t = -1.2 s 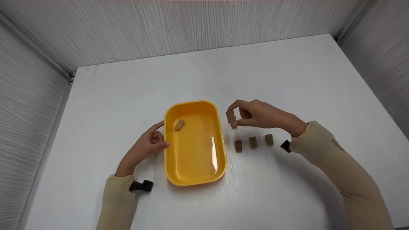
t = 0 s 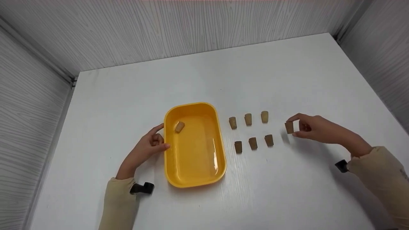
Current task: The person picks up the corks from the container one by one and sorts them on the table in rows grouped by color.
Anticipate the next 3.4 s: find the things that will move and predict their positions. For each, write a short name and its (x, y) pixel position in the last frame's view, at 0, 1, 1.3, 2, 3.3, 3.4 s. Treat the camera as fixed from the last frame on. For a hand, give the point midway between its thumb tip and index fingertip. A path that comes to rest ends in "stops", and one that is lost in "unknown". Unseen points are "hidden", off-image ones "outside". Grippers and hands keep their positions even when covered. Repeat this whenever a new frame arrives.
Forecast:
dark brown cork: (289, 127) (287, 137) (287, 137) (287, 138) hidden hidden
right hand: (287, 127) (287, 135) (287, 136) (275, 126) (211, 118) (207, 118)

